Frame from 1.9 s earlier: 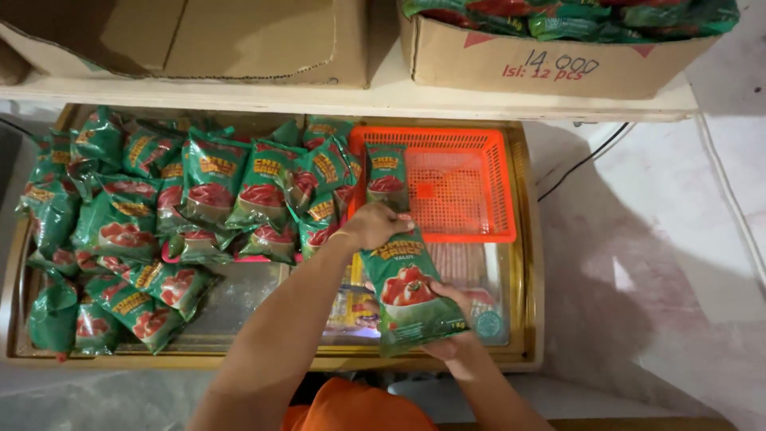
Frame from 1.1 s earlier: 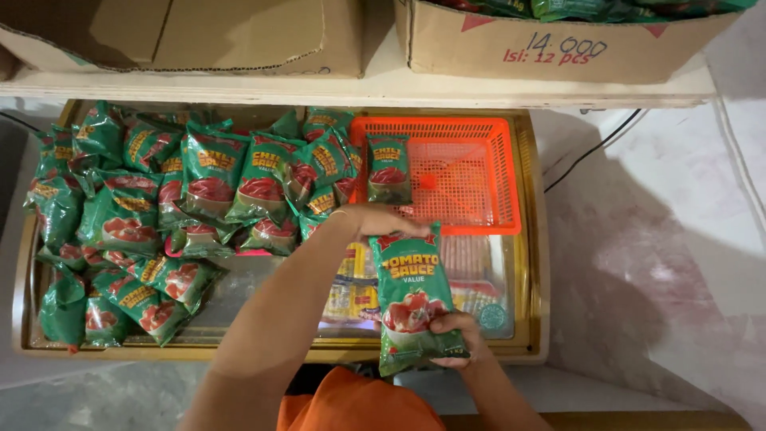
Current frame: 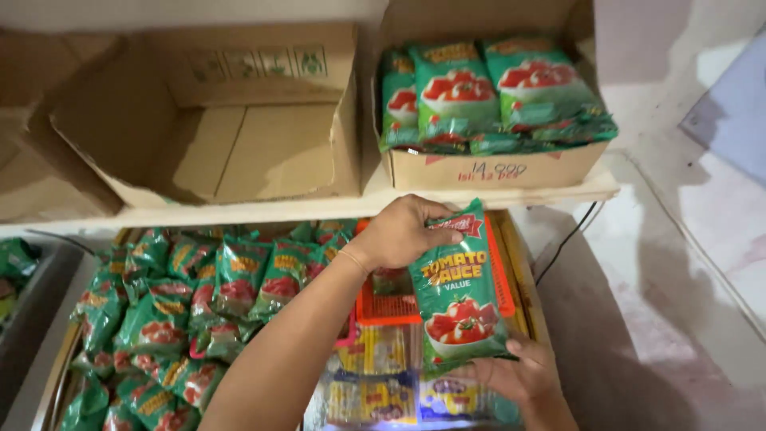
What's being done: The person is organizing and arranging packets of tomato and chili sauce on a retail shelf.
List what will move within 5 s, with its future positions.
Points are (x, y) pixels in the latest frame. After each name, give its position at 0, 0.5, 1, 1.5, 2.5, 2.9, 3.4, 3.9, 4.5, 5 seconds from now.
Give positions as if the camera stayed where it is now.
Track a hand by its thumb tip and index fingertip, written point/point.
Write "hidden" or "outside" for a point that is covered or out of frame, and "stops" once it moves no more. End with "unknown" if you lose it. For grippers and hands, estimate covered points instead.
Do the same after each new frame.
large green tomato sauce pouch: (458, 291) (465, 160) (487, 83) (528, 81) (500, 79) stops
green chili sauce pouch: (390, 281) (390, 281) (390, 281) (390, 281) (390, 281) (390, 281) (390, 281) (378, 294) (379, 295) (287, 304)
left hand: (458, 240)/(456, 216) (474, 60)/(466, 53) outside (559, 41)/(529, 6) (411, 330)/(415, 315) (369, 363)/(375, 343) (371, 383)/(373, 346) (375, 387)/(379, 355) (368, 331)/(373, 320) (314, 303)/(328, 307)
right hand: (512, 339)/(461, 311) (501, 220)/(481, 210) (531, 114)/(517, 120) (536, 117)/(519, 110) (379, 332)/(381, 317) (381, 321)/(391, 283) (399, 322)/(400, 314) (391, 309)/(402, 311) (400, 311)/(396, 304) (344, 337)/(345, 326)

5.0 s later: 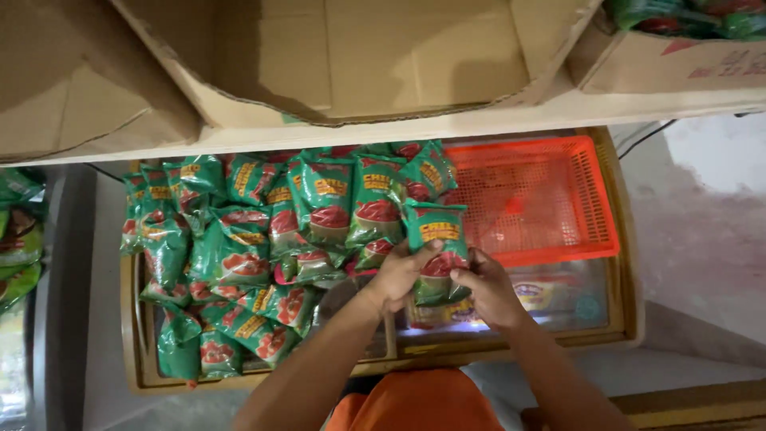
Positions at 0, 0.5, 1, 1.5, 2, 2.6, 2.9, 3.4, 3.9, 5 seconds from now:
green chili sauce pouch: (437, 251) (368, 256) (371, 256) (360, 235) (383, 226) (378, 263) (382, 254) (375, 233) (369, 115) (251, 4)
left hand: (436, 242)/(438, 243) (354, 235)/(383, 236) (369, 235)/(379, 232) (367, 219)/(391, 215) (368, 201)/(392, 210) (403, 198)/(394, 169) (390, 209)/(384, 215) (385, 172)/(376, 164) (294, 60)/(295, 50) (350, 152)/(318, 140)
right hand: (457, 272)/(453, 260) (389, 256)/(398, 239) (397, 218)/(391, 223) (353, 258)/(362, 204) (445, 200)/(440, 186) (440, 209)/(385, 207) (439, 209)/(369, 225) (398, 249)/(387, 233) (411, 138)/(382, 123) outside/(257, 4)

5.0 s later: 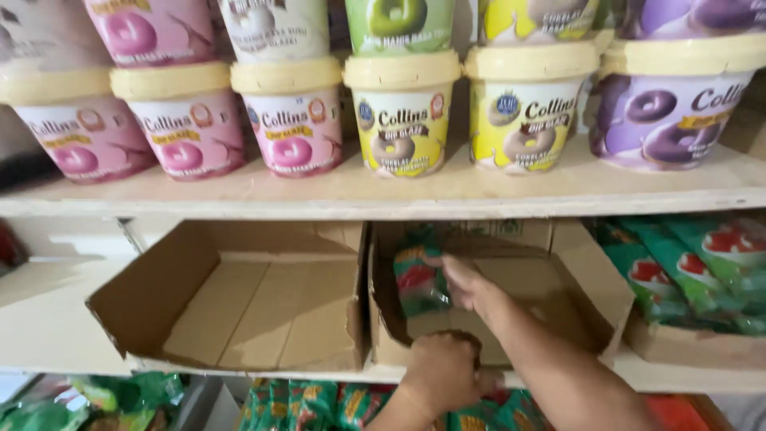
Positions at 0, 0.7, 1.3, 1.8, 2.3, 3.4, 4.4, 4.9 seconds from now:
green chili sauce pouch: (420, 275) (417, 276) (409, 266) (405, 268) (406, 267) (414, 266) stops
green chili sauce pouch: (530, 389) (530, 389) (530, 389) (530, 389) (530, 389) (530, 389) (530, 389) (506, 395)
left hand: (497, 381)/(467, 368) (423, 299)/(421, 287) (444, 316)/(429, 268) (448, 335)/(435, 296) (452, 355)/(439, 318) (473, 329)/(478, 280) (453, 413)/(432, 371) (476, 419)/(487, 414)
right hand: (423, 257)/(415, 270) (425, 274)/(418, 255) (420, 272)/(418, 250) (418, 272)/(415, 251) (419, 269)/(415, 250) (474, 307)/(472, 274) (496, 425)/(499, 393) outside/(509, 421)

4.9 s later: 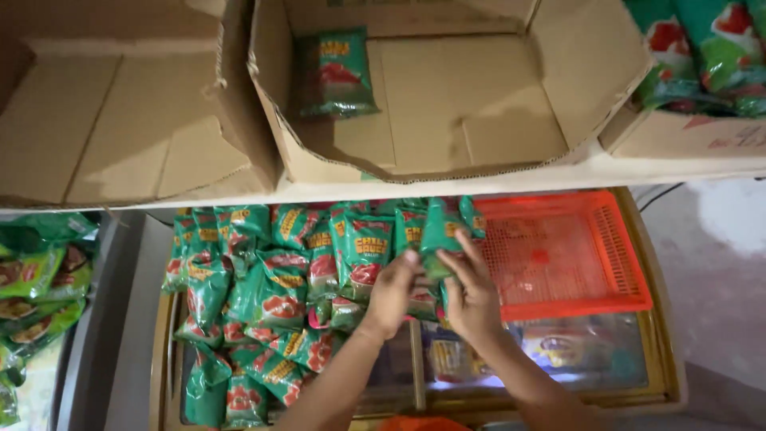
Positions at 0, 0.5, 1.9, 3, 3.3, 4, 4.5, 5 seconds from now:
green chili sauce pouch: (440, 239) (436, 307) (424, 300) (436, 274) (439, 289) (429, 275) (444, 308) (428, 303)
crumpled green sauce pouch: (420, 302) (372, 308) (373, 405) stops
left hand: (407, 254)/(419, 246) (419, 278)/(432, 276) (390, 254)/(411, 243) (486, 316)/(476, 268) (432, 256)/(405, 223) (406, 266)/(430, 254) (428, 254)/(425, 251) (403, 230)/(412, 241)
right hand: (450, 275)/(441, 253) (444, 304)/(439, 281) (432, 338)/(421, 316) (485, 293)/(464, 260) (464, 274)/(441, 268) (431, 273)/(436, 240) (477, 268)/(422, 278) (438, 318)/(400, 306)

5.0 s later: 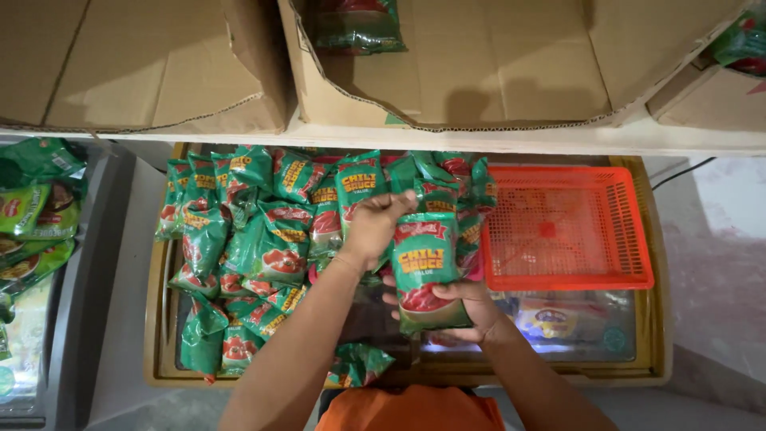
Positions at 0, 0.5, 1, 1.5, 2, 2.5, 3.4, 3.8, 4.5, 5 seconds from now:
green chili sauce pouch: (426, 272) (417, 255) (414, 241) (416, 244) (415, 242) (430, 241) (494, 138) (452, 19) outside outside
left hand: (407, 194)/(414, 207) (395, 211)/(422, 215) (392, 199)/(417, 206) (393, 199)/(420, 208) (391, 196)/(420, 207) (406, 192)/(439, 205) (493, 36)/(495, 48) outside outside outside
right hand: (436, 287)/(397, 272) (459, 250)/(404, 264) (416, 290)/(408, 288) (400, 299)/(394, 291) (420, 280)/(400, 281) (428, 273)/(414, 264) (454, 214)/(452, 162) (461, 100)/(439, 93) (423, 18)/(403, 16) (410, 36)/(401, 37)

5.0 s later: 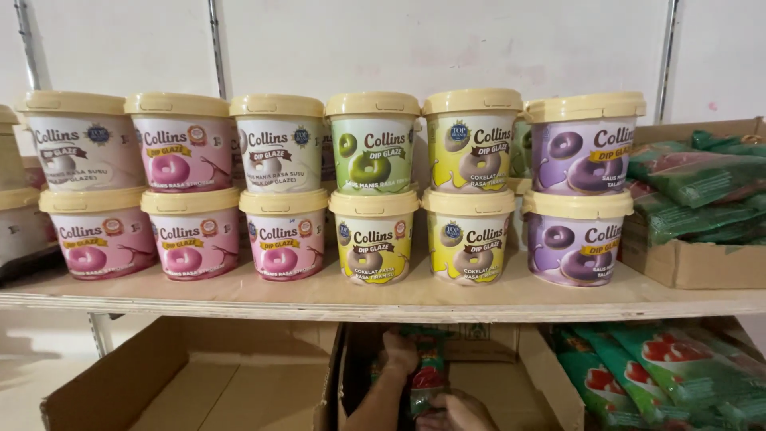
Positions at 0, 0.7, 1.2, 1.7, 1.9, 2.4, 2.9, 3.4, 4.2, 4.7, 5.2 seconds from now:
green chili sauce pouch: (427, 374) (427, 385) stops
left hand: (412, 333)/(407, 320) (456, 384)/(435, 353) (497, 375)/(489, 356) outside outside outside outside outside outside outside outside
right hand: (434, 397)/(428, 395) (437, 410)/(450, 393) outside outside outside outside outside outside outside outside outside

